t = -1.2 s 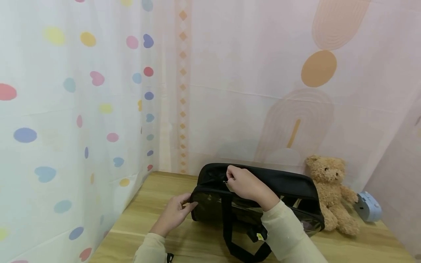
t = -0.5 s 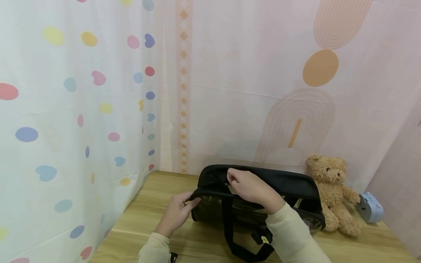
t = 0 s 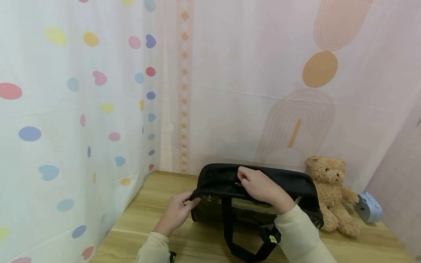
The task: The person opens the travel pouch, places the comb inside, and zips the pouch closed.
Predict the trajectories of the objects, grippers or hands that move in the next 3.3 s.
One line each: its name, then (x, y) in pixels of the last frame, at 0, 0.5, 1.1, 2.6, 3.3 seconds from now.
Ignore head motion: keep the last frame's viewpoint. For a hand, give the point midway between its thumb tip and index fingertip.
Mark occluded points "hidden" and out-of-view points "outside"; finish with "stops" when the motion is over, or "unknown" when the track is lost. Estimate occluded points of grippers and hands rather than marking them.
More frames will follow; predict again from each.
right hand: (233, 179) (242, 178) (252, 177) (266, 176) (272, 176)

